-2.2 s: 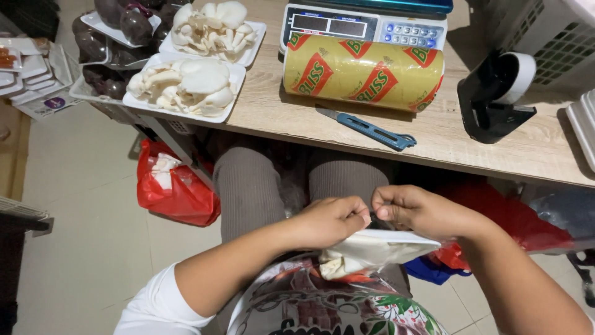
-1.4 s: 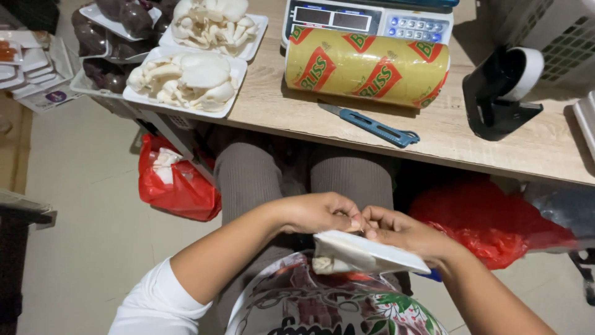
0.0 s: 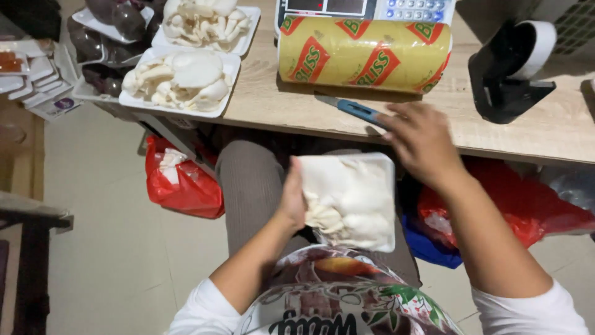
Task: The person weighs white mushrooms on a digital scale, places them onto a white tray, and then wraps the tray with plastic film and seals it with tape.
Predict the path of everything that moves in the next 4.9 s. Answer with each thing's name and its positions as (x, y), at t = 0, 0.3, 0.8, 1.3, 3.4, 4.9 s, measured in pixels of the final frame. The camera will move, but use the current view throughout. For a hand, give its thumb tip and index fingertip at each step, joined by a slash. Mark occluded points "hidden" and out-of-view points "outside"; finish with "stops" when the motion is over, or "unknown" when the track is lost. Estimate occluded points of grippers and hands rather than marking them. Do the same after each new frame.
film-wrapped white tray of mushrooms: (346, 202) (314, 171) (325, 171) (281, 144) (362, 96) (354, 41)
yellow Bliss plastic film roll: (364, 55) (364, 55) (364, 55) (364, 55) (337, 203) hidden
blue utility knife: (358, 111) (422, 118) (474, 115) (463, 81) stops
left hand: (296, 157)/(326, 161) (242, 147)/(280, 141) (240, 151)/(282, 139) (226, 198)/(238, 157) (219, 172)/(219, 153) (294, 2)/outside
right hand: (388, 134)/(378, 120) (458, 161)/(432, 135) (500, 157)/(480, 132) (422, 171)/(379, 135) (423, 104)/(403, 98) (402, 58)/(419, 37)

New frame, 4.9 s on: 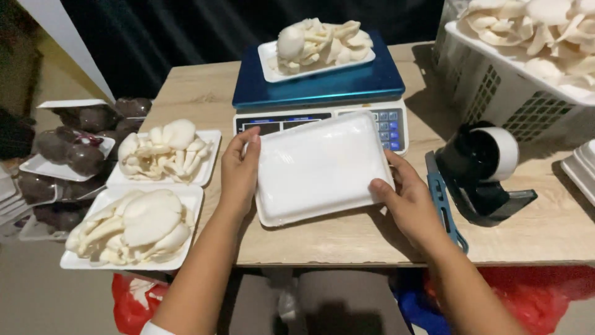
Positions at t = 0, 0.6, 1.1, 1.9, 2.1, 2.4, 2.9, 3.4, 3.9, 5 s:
strip of clear tape: hidden hidden (546, 209) (531, 265) (497, 237) (446, 195) (368, 131) (364, 140) (363, 145) (362, 147)
left hand: (254, 139)/(255, 128) (466, 211)/(450, 187) (517, 210)/(494, 199) (529, 205)/(530, 224) (528, 215)/(526, 224) (497, 156)/(482, 145) (344, 89)/(341, 90) (336, 108)/(339, 112) (337, 112)/(334, 117) (344, 107)/(343, 107)
right hand: (374, 181)/(385, 155) (529, 182)/(508, 186) (582, 227)/(570, 232) (548, 313)/(529, 308) (537, 304)/(515, 300) (506, 261)/(485, 260) (393, 166)/(386, 185) (385, 171)/(382, 188) (376, 176)/(373, 190) (373, 183)/(378, 154)

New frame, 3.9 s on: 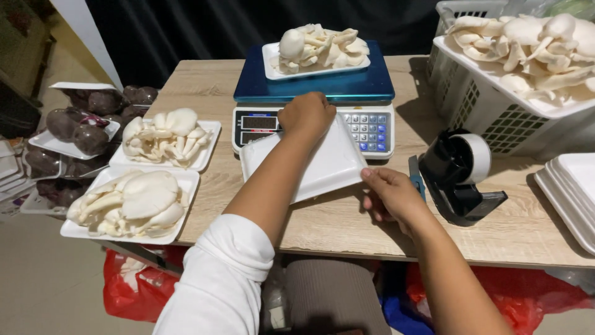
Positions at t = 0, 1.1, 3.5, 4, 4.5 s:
film-wrapped white tray of mushrooms: (311, 160) (308, 163) (286, 172) stops
left hand: (329, 109)/(327, 114) (335, 104)/(335, 105) (492, 205)/(491, 223) (485, 218)/(484, 220) (290, 182)/(286, 181)
right hand: (360, 170)/(357, 185) (355, 174)/(362, 149) unknown

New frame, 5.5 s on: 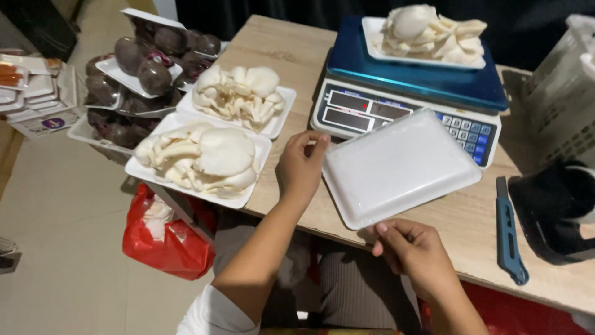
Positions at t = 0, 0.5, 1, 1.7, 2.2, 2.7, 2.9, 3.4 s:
strip of clear tape: (346, 186) (343, 187) (350, 188) (355, 194) (352, 198) (362, 198) (365, 198) hidden
left hand: (325, 137)/(327, 143) (324, 142)/(326, 148) (330, 148)/(328, 150) (336, 151)/(311, 141) (328, 154)/(320, 146) (336, 152)/(338, 155) (342, 157)/(341, 153) (353, 162)/(346, 159)
right hand: (378, 223)/(367, 240) (373, 224)/(365, 241) (376, 226)/(373, 236) (385, 233)/(381, 244) (389, 234)/(399, 265) (399, 236)/(407, 263) (397, 233)/(407, 268) (386, 233)/(379, 247)

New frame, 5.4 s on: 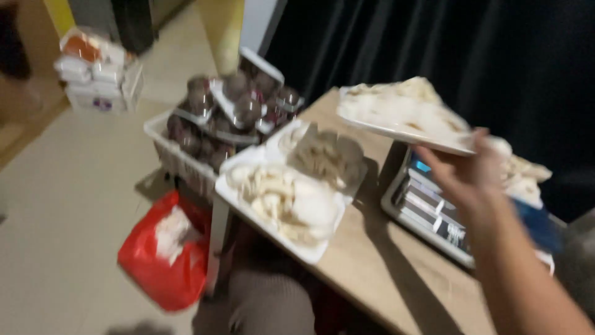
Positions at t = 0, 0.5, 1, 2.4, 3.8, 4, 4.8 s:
film-wrapped white tray of mushrooms: (406, 115) (344, 121) hidden hidden hidden hidden hidden
right hand: (478, 125)/(445, 123) (370, 125)/(378, 132) (474, 317)/(460, 298) outside outside outside outside

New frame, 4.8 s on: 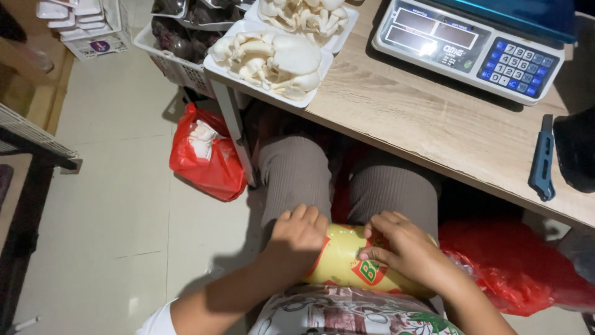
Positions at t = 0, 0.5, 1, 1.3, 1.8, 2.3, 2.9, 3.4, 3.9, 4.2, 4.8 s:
yellow Bliss plastic film roll: (351, 258) (351, 262) (354, 255) (360, 259) (361, 259) (360, 259) (359, 259) (363, 258) (363, 252) (368, 254) (369, 250)
left hand: (316, 233)/(316, 234) (328, 240)/(315, 236) (328, 238)/(322, 231) (325, 231)/(325, 233) (368, 235)/(367, 228) (370, 230)/(366, 231) (374, 229)/(368, 228) (385, 232)/(381, 231) (380, 225)/(373, 223) (361, 230)/(354, 224) (362, 258)/(361, 263)
right hand: (358, 256)/(370, 242) (355, 259)/(351, 235) (377, 246)/(371, 231) (385, 234)/(381, 235) (388, 224)/(387, 228) (392, 219)/(390, 222) (388, 239)/(394, 236) (400, 238)/(407, 240) (405, 221)/(407, 225) (414, 240)/(415, 243) (356, 76)/(355, 86)

